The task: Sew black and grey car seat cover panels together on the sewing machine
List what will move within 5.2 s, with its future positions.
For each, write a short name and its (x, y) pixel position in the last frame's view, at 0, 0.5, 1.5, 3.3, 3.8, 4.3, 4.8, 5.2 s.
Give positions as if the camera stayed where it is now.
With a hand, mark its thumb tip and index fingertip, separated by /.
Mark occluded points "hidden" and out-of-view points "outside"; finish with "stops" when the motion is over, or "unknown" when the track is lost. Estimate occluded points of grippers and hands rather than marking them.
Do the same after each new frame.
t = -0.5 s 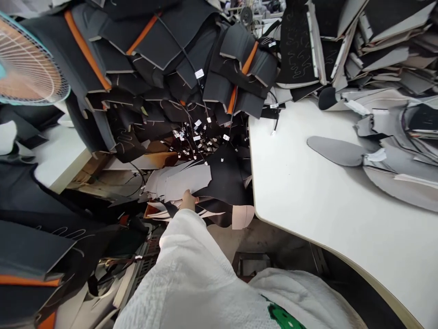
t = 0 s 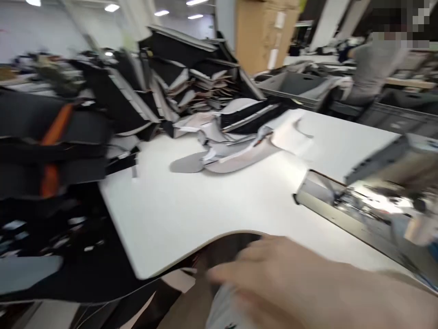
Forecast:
black and grey seat cover with orange stripe: (243, 135) (243, 135) (243, 135) hidden (186, 178) (216, 178) (204, 185) (206, 186)
black fabric panel with grey backing: hidden (211, 186) (212, 195) (310, 158) (291, 194) (300, 219) (284, 220) (296, 232)

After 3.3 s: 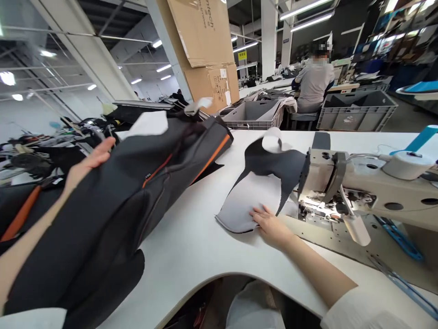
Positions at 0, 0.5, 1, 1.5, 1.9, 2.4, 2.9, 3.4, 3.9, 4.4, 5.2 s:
black and grey seat cover with orange stripe: hidden (172, 224) (203, 214) (194, 224) (196, 226) (192, 229) (192, 228) (191, 226) (191, 227) (189, 231) (189, 232)
black fabric panel with grey backing: (266, 181) (252, 225) (272, 247) (254, 253) (265, 266) (271, 295) (271, 302) (274, 299) (277, 302) (279, 306) (281, 307)
right hand: (257, 226)/(247, 223) (250, 283)/(241, 251) (226, 275)/(231, 264) (256, 252)/(248, 240) (263, 289)/(256, 267) (264, 301)/(256, 295) (273, 271)/(267, 264) (277, 279)/(271, 263) (279, 280)/(275, 274) (280, 287)/(275, 275) (281, 290)/(275, 277)

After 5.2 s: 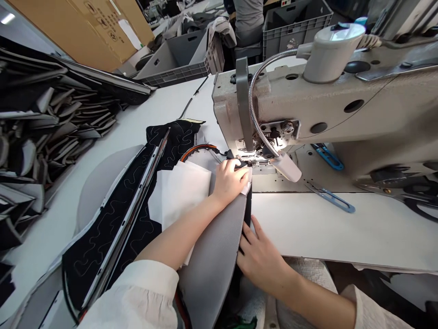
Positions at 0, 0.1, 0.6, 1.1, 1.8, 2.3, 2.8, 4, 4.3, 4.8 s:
black and grey seat cover with orange stripe: (157, 227) (158, 226) (154, 228) (164, 217) (168, 217) (163, 218) (156, 231) (168, 219) (168, 216) (170, 200)
black fabric panel with grey backing: (235, 272) (234, 274) (237, 259) (244, 258) (242, 263) (247, 254) (235, 260) (242, 249) (245, 243) (240, 228)
left hand: (245, 172)/(247, 172) (244, 176)/(246, 177) (237, 210)/(246, 183) (246, 191)/(250, 169) (246, 204)/(249, 181) (250, 191)/(253, 174) (127, 246)/(122, 229) (243, 225)/(247, 199) (242, 219)/(246, 193) (246, 195)/(249, 172)
right hand: (235, 256)/(229, 246) (232, 262)/(226, 252) (232, 270)/(226, 260) (243, 251)/(237, 242) (237, 265)/(233, 260) (246, 253)/(234, 239) (228, 266)/(220, 262) (219, 282)/(218, 286) (220, 280)/(218, 280) (225, 259)/(220, 257)

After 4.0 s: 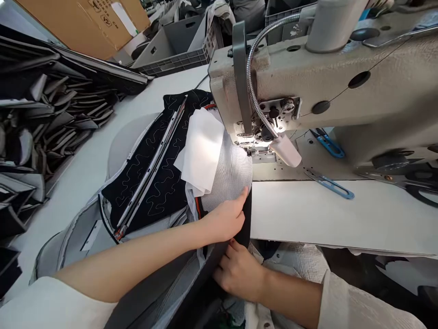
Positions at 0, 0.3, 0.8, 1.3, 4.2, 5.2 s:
black and grey seat cover with orange stripe: (164, 206) (165, 203) (167, 187) (160, 190) (165, 177) (166, 173)
black fabric panel with grey backing: (240, 236) (242, 230) (238, 216) (222, 227) (217, 228) (206, 257)
left hand: (240, 212)/(244, 187) (240, 206)/(244, 182) (244, 183)/(247, 161) (224, 201)/(237, 177) (234, 189)/(246, 168) (231, 197)/(241, 174)
right hand: (216, 266)/(215, 270) (217, 265)/(215, 264) (222, 245)/(217, 243) (182, 277)/(194, 268) (209, 257)/(209, 260) (220, 254)/(214, 242)

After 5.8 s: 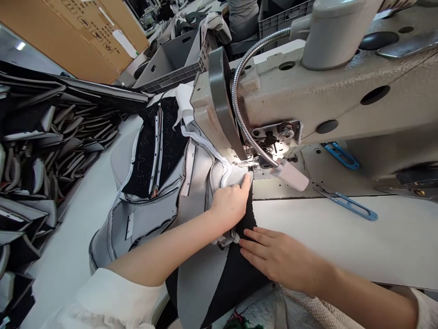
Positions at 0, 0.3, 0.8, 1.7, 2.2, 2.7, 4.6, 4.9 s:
black and grey seat cover with orange stripe: (168, 192) (168, 190) (167, 184) (172, 175) (173, 177) (172, 170) (170, 176) (171, 175)
black fabric panel with grey backing: (233, 270) (228, 268) (244, 261) (253, 253) (249, 256) (241, 253) (229, 251) (231, 249)
left hand: (238, 202)/(247, 177) (227, 209)/(243, 187) (235, 194)/(244, 176) (238, 190)/(248, 189) (234, 192)/(247, 189) (245, 187)/(250, 175) (244, 194)/(249, 178) (243, 188)/(248, 176)
right hand: (255, 264)/(240, 252) (252, 261)/(240, 248) (268, 242)/(253, 235) (261, 232)/(244, 223) (255, 243)/(240, 238) (252, 234)/(232, 227) (260, 183)/(251, 175) (259, 185)/(250, 177)

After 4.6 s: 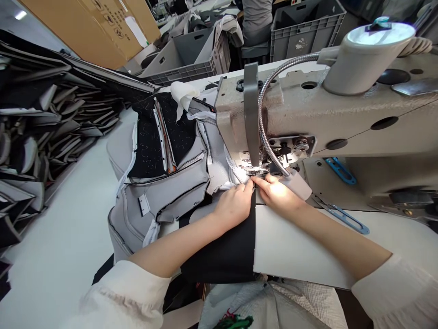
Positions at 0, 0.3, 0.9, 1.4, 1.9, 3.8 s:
right hand: (261, 187)/(253, 179) (261, 190)/(252, 181) (252, 240)/(246, 226) (252, 225)/(247, 212) (270, 197)/(259, 190) (259, 185)/(252, 178)

